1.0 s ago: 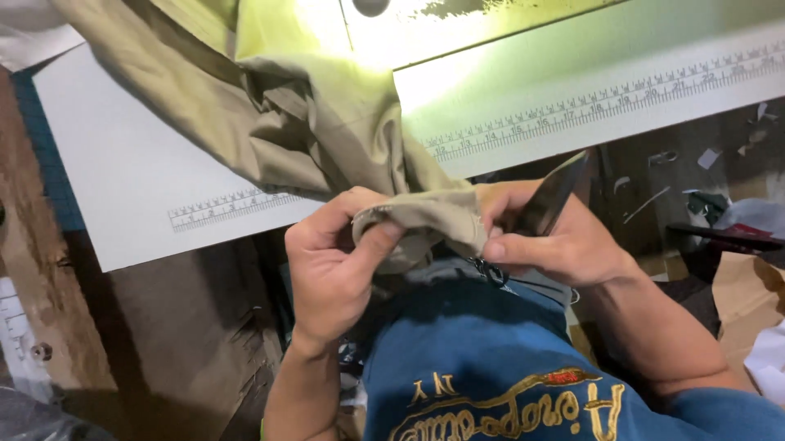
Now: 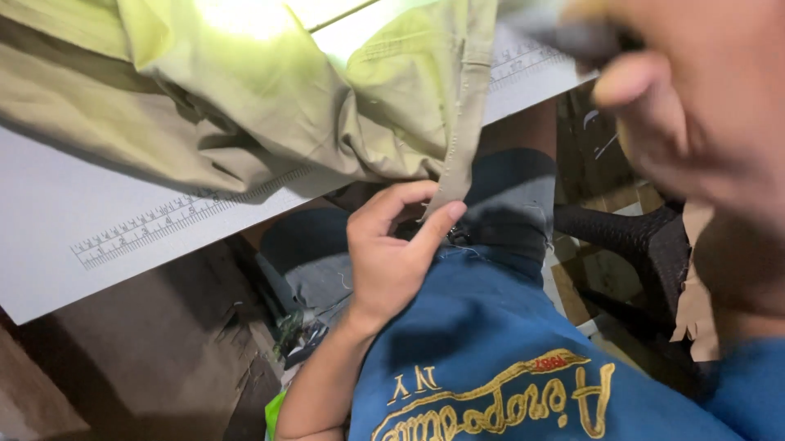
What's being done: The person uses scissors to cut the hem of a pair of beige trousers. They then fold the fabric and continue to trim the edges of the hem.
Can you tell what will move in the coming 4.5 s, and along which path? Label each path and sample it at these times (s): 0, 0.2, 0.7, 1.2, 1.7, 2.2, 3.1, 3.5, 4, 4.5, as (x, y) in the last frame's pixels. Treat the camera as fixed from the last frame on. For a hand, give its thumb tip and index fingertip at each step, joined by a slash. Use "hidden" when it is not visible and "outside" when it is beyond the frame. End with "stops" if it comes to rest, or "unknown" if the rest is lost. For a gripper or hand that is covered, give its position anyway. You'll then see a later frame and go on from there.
beige trousers: (276, 92) (289, 99) (301, 112) (306, 118) (311, 118) (323, 116) (328, 119) (333, 121) (326, 124) (326, 125)
metal scissors with black handles: (565, 177) (576, 174) (529, 198) (540, 200) (556, 181) (553, 197) (550, 233) (526, 242) (537, 246) (508, 260)
left hand: (457, 205)/(443, 196) (456, 208)/(443, 201) (456, 220)/(447, 202) (455, 222)/(449, 205) (457, 216)/(452, 200) (455, 214)/(456, 195) (458, 221)/(455, 209) (442, 217)/(461, 208) (449, 215)/(460, 209) (429, 223)/(445, 211)

